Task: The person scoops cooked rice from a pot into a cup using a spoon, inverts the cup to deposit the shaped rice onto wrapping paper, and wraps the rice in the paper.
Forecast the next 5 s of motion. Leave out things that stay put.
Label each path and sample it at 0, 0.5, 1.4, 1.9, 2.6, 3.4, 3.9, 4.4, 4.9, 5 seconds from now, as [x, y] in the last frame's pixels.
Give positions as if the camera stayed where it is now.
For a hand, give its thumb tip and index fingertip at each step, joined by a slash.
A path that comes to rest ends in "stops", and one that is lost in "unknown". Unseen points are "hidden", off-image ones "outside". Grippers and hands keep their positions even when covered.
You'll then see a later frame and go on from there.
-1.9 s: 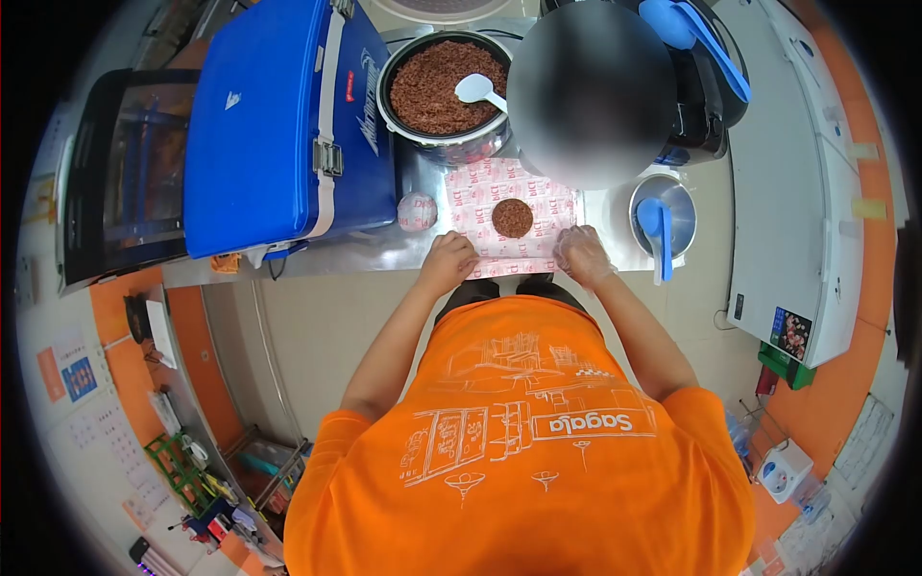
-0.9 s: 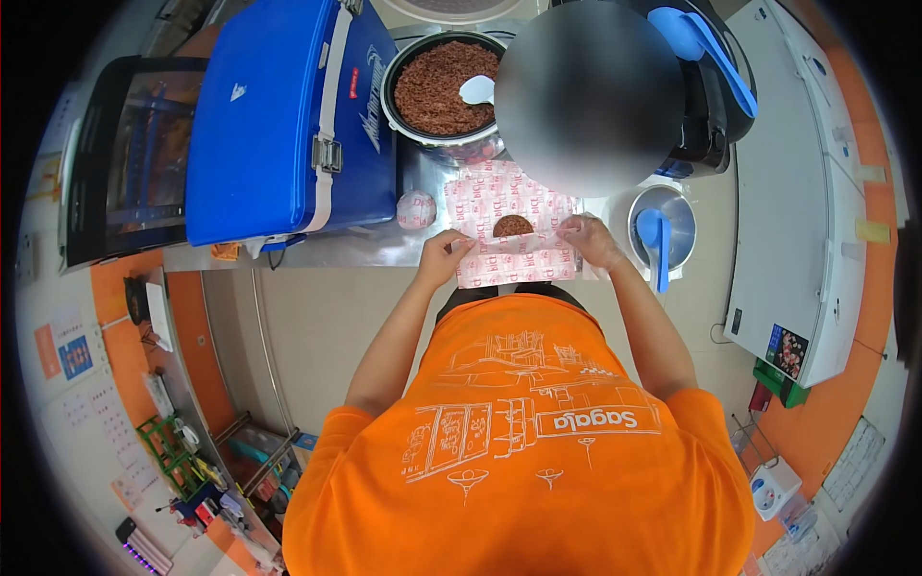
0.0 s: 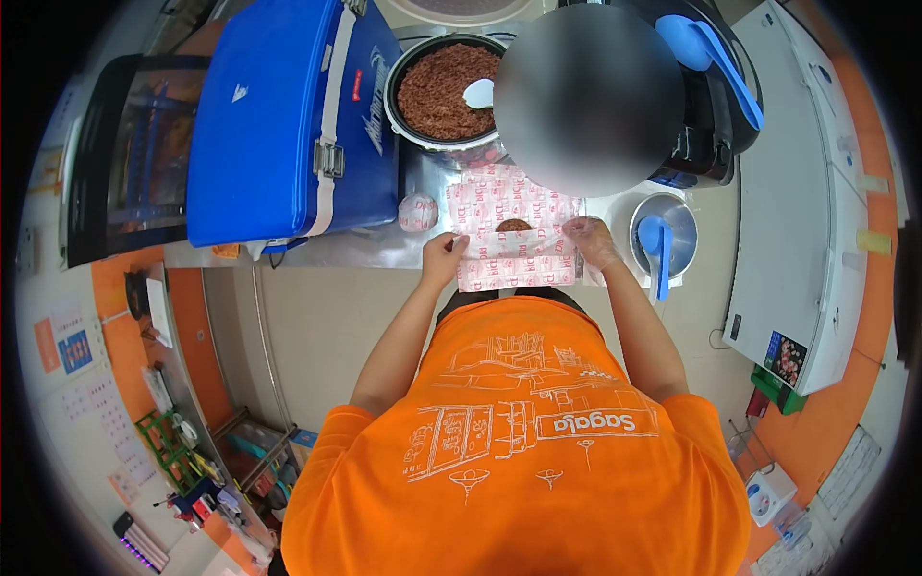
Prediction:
left hand: [465, 239]/[462, 242] [515, 270]/[519, 245] [482, 212]/[480, 191] [499, 205]/[493, 189] [505, 235]/[503, 231] [506, 261]/[517, 246] stops
right hand: [565, 229]/[567, 230] [565, 229]/[567, 229] [529, 274]/[519, 247] [528, 268]/[521, 246] [527, 269]/[522, 245] [538, 268]/[537, 243] [575, 243]/[579, 240] [572, 238]/[571, 236] [595, 231]/[597, 232] [585, 231]/[590, 223]

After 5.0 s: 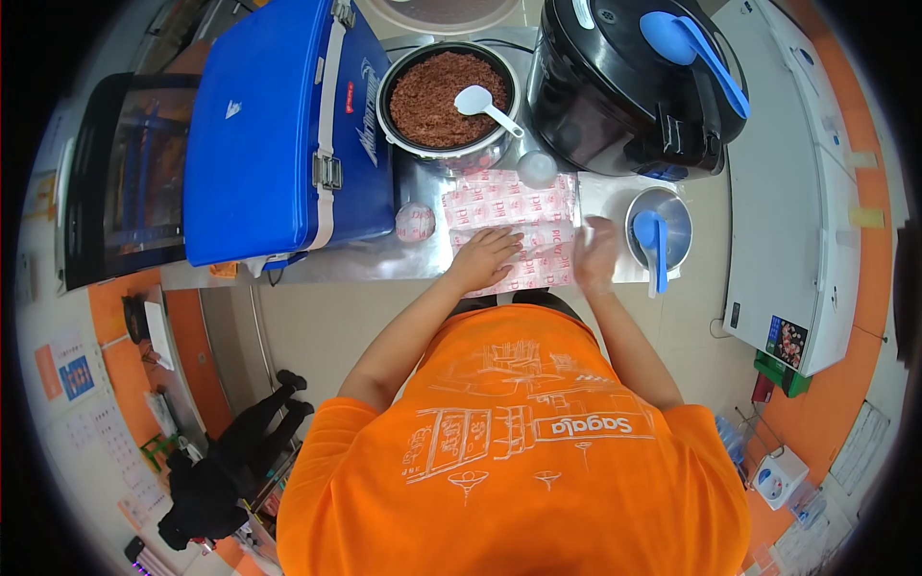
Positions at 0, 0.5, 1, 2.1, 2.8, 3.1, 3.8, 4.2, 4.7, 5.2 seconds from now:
pink-printed white wrapping paper: [526, 240] [509, 244] [493, 246] [487, 248] [493, 245] [488, 246] [514, 242] stops
left hand: [509, 268]/[521, 248] [485, 269]/[492, 248] [452, 246]/[458, 227] [452, 250]/[439, 233] [457, 251]/[455, 251] [449, 259]/[442, 251] [488, 268]/[492, 248] [484, 262]/[488, 253] [491, 244]/[486, 244] [488, 246]/[487, 226]
right hand: [582, 230]/[587, 221] [537, 265]/[527, 241] [529, 266]/[516, 246] [527, 268]/[514, 244] [530, 269]/[514, 245] [531, 268]/[516, 245] [549, 265]/[540, 245] [555, 258]/[547, 250] [552, 237]/[552, 232] [543, 232]/[544, 219]

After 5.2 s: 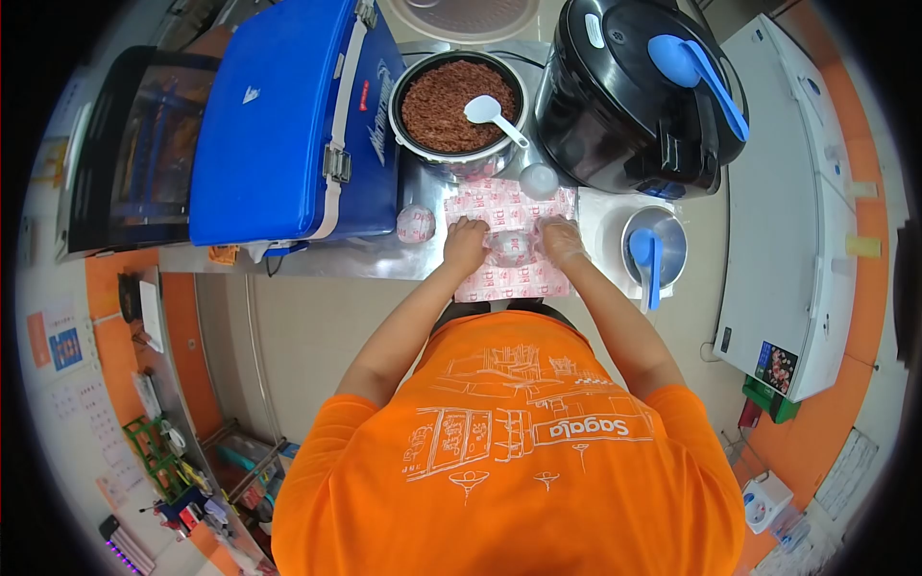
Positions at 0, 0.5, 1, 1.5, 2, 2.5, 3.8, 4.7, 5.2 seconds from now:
left hand: [485, 252]/[486, 233] [485, 249]/[485, 245] [507, 266]/[497, 261] [496, 271]/[492, 269] [506, 256]/[502, 255] [505, 261]/[501, 257] [506, 252]/[501, 254] [509, 254]/[503, 254] [499, 251]/[507, 256]
right hand: [541, 243]/[543, 230] [539, 244]/[538, 241] [546, 259]/[542, 252] [501, 263]/[503, 257] [500, 259]/[505, 256] [520, 253]/[526, 255] [505, 267]/[516, 245] [513, 272]/[513, 236] [519, 269]/[525, 230]

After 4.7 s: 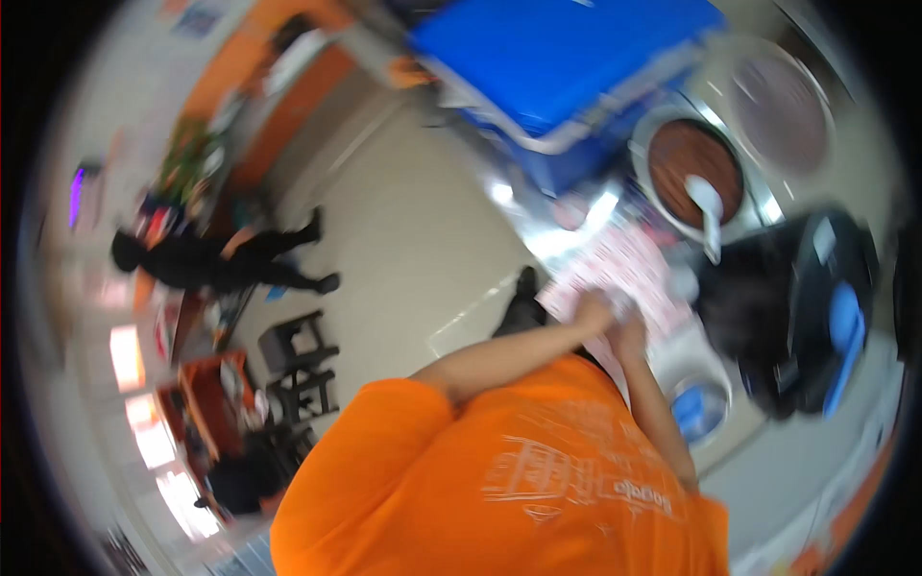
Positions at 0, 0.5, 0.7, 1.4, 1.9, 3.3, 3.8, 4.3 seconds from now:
pink-printed white wrapping paper: [617, 305] [621, 310] [623, 312] [622, 307] [507, 283] [388, 252] [391, 239] [321, 243]
left hand: [611, 306]/[606, 301] [611, 298]/[609, 307] [627, 307]/[614, 313] [615, 299]/[616, 292] [496, 277]/[500, 262] [382, 236]/[402, 230] [383, 229]/[405, 225] [296, 238]/[321, 226]
right hand: [603, 322]/[628, 299] [612, 326]/[641, 304] [612, 330]/[639, 303] [617, 324]/[642, 301] [498, 297]/[519, 261] [365, 268]/[381, 233] [365, 250]/[382, 221] [309, 249]/[326, 217]

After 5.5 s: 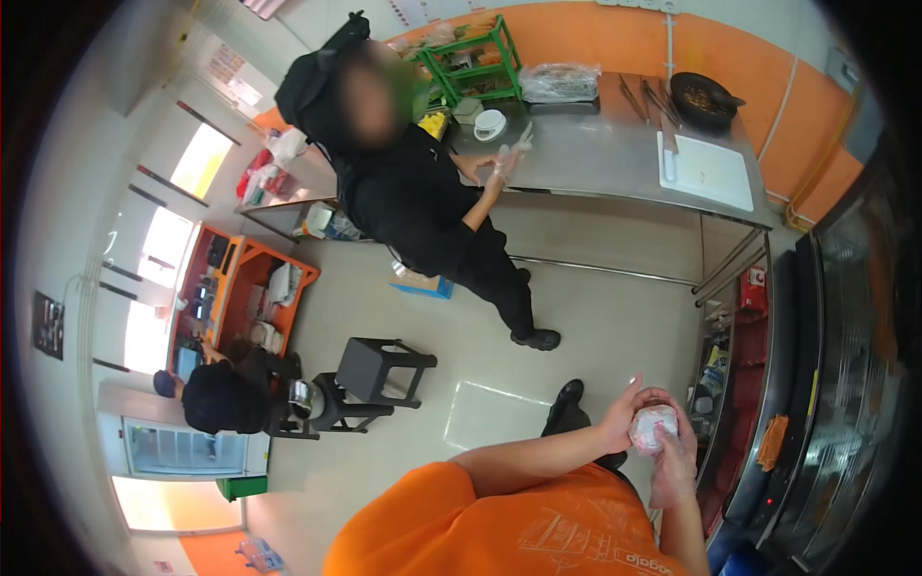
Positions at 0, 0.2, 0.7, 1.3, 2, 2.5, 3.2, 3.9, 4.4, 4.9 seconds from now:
pink-printed white wrapping paper: [653, 428] [652, 393] [643, 363] [644, 368] [636, 345] [619, 269] [603, 172] [574, 161] [588, 168] [592, 166]
left hand: [638, 375]/[666, 396] [645, 337]/[669, 364] [639, 306]/[663, 336] [643, 311]/[666, 341] [629, 301]/[649, 324] [605, 241]/[629, 254] [583, 157]/[604, 164] [552, 149]/[575, 151] [562, 158]/[588, 160] [569, 164]/[593, 165]
right hand: [662, 429]/[667, 400] [659, 387]/[665, 363] [654, 354]/[662, 334] [654, 365]/[664, 345] [645, 333]/[648, 315] [622, 242]/[628, 247] [593, 153]/[590, 152] [568, 141]/[561, 142] [580, 162]/[584, 156] [581, 143]/[589, 153]

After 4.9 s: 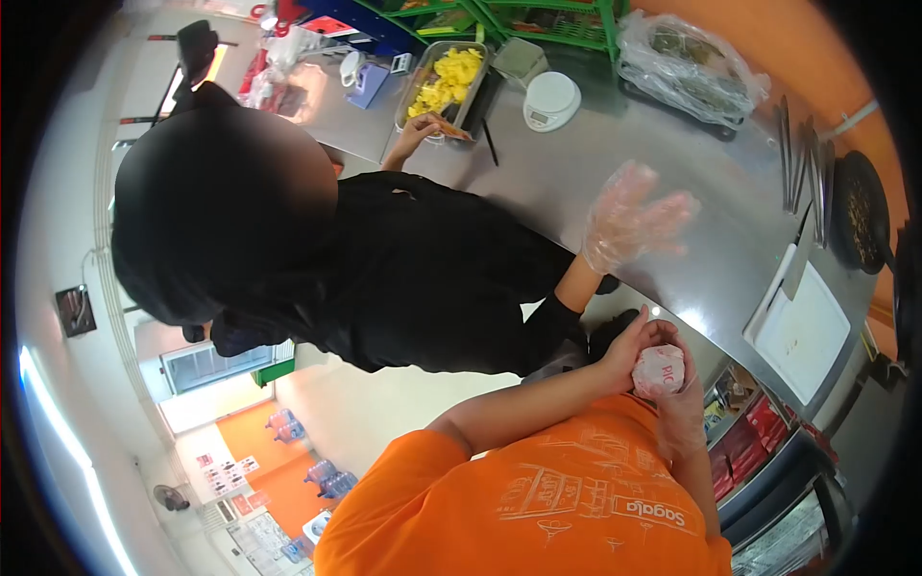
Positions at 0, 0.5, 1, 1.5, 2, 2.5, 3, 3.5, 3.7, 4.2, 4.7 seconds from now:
pink-printed white wrapping paper: [658, 370] [665, 371] [562, 387] [452, 463] [403, 515] [394, 553] outside hidden hidden hidden outside
left hand: [642, 307]/[671, 330] [649, 306]/[678, 331] [517, 343]/[560, 349] [416, 450]/[437, 437] [395, 523]/[396, 505] [396, 566]/[399, 556] outside outside outside outside outside
right hand: [654, 382]/[672, 334] [659, 390]/[677, 335] [538, 429]/[540, 369] [430, 503]/[415, 468] [386, 541]/[376, 527] [391, 566]/[385, 557] outside outside outside outside outside

